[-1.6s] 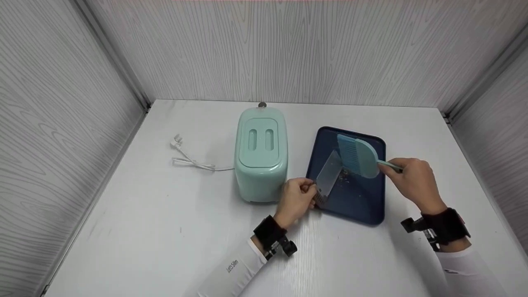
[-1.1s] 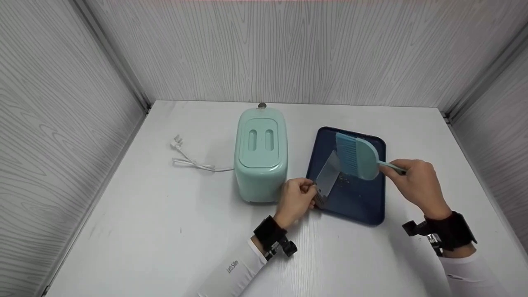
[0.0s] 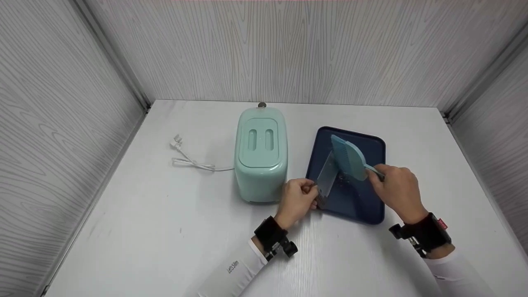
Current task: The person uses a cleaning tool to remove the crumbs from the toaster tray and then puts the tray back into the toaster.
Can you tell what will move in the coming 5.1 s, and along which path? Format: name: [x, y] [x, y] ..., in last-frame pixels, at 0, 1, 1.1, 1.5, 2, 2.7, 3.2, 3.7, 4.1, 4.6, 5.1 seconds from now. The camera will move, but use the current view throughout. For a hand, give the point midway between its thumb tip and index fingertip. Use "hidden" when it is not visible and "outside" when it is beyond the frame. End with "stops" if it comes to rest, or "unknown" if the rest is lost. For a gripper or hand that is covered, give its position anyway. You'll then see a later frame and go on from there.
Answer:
teal hand brush: [354, 161] [358, 157] [357, 157] [353, 160] [355, 156] [360, 157] [346, 170] [347, 164] [352, 160] [359, 158] [361, 162]

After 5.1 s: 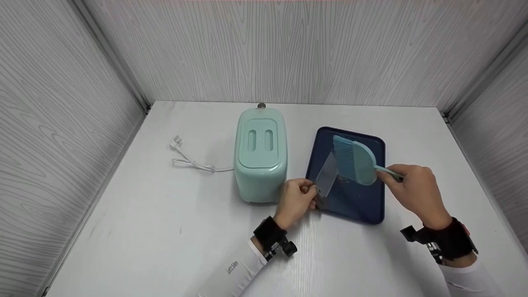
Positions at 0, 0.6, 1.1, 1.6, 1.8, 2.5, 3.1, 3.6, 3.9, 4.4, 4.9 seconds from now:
metal crumb tray: [327, 177] [321, 190] [331, 159] [322, 188] [323, 187] [326, 179] [328, 178] [328, 176] [326, 176] [321, 190] [320, 196]
teal hand brush: [361, 163] [350, 177] [344, 182] [345, 177] [346, 175] [349, 168] [356, 161] [370, 156] [363, 164] [351, 176] [348, 174]
right hand: [376, 172] [367, 182] [361, 188] [363, 184] [364, 183] [368, 180] [371, 168] [383, 165] [379, 172] [368, 176] [365, 175]

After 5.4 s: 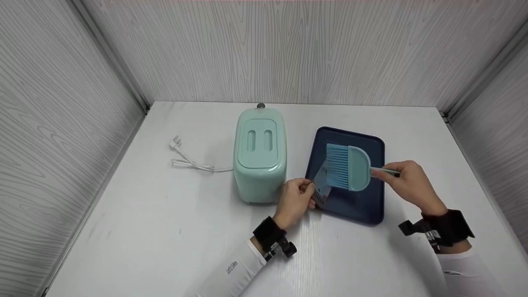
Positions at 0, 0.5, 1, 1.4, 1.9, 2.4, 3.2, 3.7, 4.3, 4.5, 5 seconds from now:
teal hand brush: [355, 168] [361, 163] [370, 158] [361, 164] [346, 167] [350, 161] [359, 151] [367, 153] [363, 168] [357, 173] [351, 177]
right hand: [370, 173] [377, 170] [383, 165] [378, 171] [363, 169] [365, 165] [372, 159] [378, 160] [379, 174] [374, 181] [366, 181]

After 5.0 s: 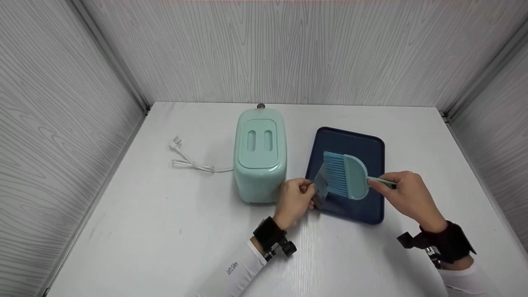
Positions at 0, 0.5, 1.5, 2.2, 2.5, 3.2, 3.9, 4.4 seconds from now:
teal hand brush: [351, 177] [353, 170] [363, 160] [352, 173] [348, 176] [353, 168] [357, 161] [361, 158]
right hand: [366, 181] [367, 177] [377, 169] [368, 180] [363, 184] [369, 178] [370, 171] [374, 170]

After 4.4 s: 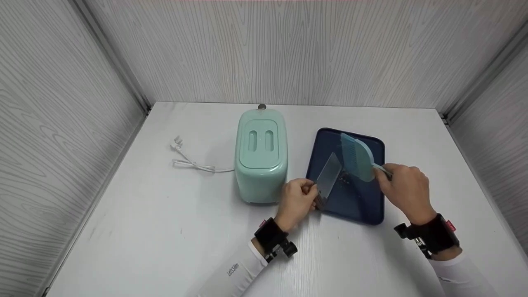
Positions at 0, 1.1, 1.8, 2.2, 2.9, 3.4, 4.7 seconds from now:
teal hand brush: [361, 159] [357, 159] [359, 162] [357, 164] [359, 160] [372, 155] [373, 160]
right hand: [375, 171] [371, 171] [375, 172] [370, 175] [370, 172] [384, 167] [386, 172]

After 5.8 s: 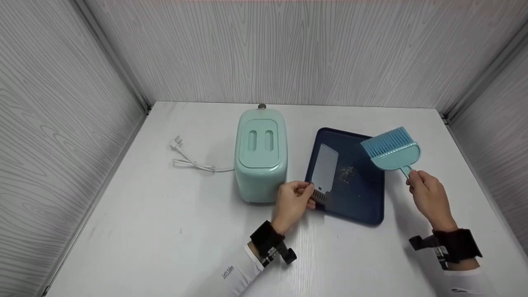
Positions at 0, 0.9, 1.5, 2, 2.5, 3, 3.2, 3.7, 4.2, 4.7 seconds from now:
teal hand brush: [394, 153] [415, 161] [415, 168] stops
right hand: [405, 173] [424, 178] [425, 180] [422, 187] [421, 188] [418, 181] [409, 178] [367, 181] [333, 191] [323, 192]

